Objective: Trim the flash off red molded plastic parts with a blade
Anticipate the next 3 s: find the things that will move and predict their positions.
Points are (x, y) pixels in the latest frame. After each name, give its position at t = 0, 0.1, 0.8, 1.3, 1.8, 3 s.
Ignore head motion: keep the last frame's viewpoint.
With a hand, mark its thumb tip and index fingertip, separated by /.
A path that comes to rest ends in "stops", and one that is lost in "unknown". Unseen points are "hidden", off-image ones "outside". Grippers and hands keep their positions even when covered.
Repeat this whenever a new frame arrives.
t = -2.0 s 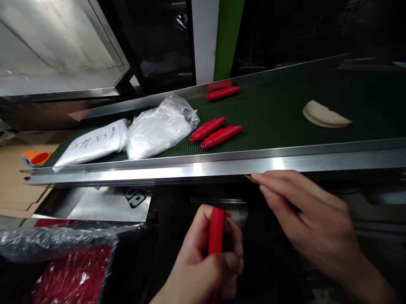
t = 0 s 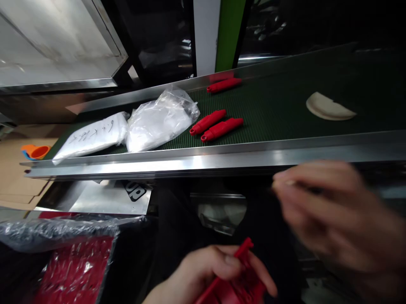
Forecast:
craft knife with pale handle: (308, 184) (330, 176) (244, 249) (253, 244) (328, 120) (270, 144)
red molded plastic part: (232, 283) (228, 281) (192, 205) (192, 202) (198, 111) hidden
left hand: (227, 257)/(268, 288) (225, 247)/(264, 270) (181, 170)/(198, 157) (178, 167)/(198, 154) (212, 98)/(203, 85) unknown
right hand: (282, 198)/(265, 191) (294, 190)/(282, 177) (240, 255)/(215, 251) (252, 249)/(228, 247) (301, 133)/(285, 123) (283, 173)/(270, 158)

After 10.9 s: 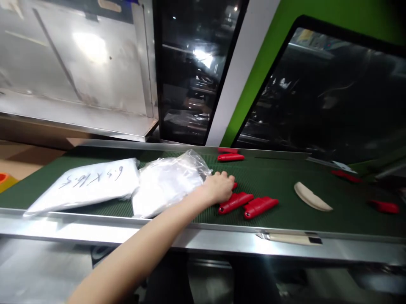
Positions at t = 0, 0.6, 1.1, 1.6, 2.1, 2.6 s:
red molded plastic part: (231, 186) (104, 282) (122, 299) outside outside outside
small clear plastic bag: hidden hidden hidden (187, 182) outside outside
left hand: (233, 191)/(231, 185) (108, 247)/(116, 226) unknown

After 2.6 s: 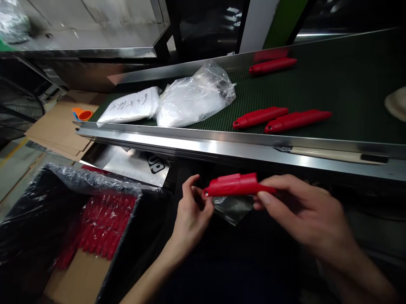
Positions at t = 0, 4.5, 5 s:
red molded plastic part: (260, 117) (174, 154) (165, 176)
left hand: (210, 200)/(199, 179) (177, 154)/(179, 118) unknown
right hand: (256, 197)/(250, 193) (171, 162)/(167, 158) (189, 111)/(193, 108)

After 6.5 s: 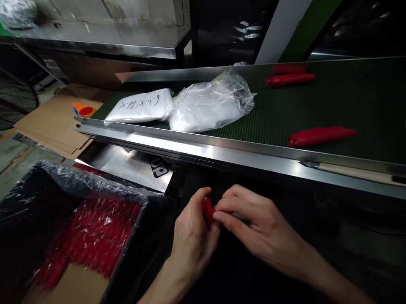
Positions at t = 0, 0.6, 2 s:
red molded plastic part: (208, 213) hidden (197, 223)
small clear plastic bag: (218, 216) (224, 216) (197, 220)
left hand: (211, 216)/(206, 190) (200, 197)/(199, 198) (175, 207)/(180, 210)

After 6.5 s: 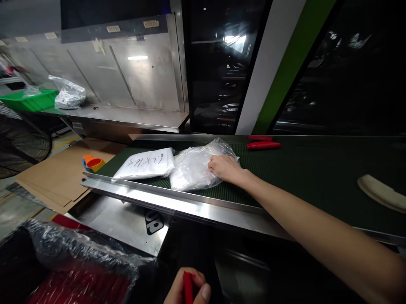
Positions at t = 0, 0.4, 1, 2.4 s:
red molded plastic part: hidden (186, 276) (204, 281) (234, 299)
small clear plastic bag: hidden (214, 170) (237, 297) (232, 297)
right hand: (207, 171)/(210, 168) (216, 168)/(220, 176) (236, 272)/(235, 270) outside

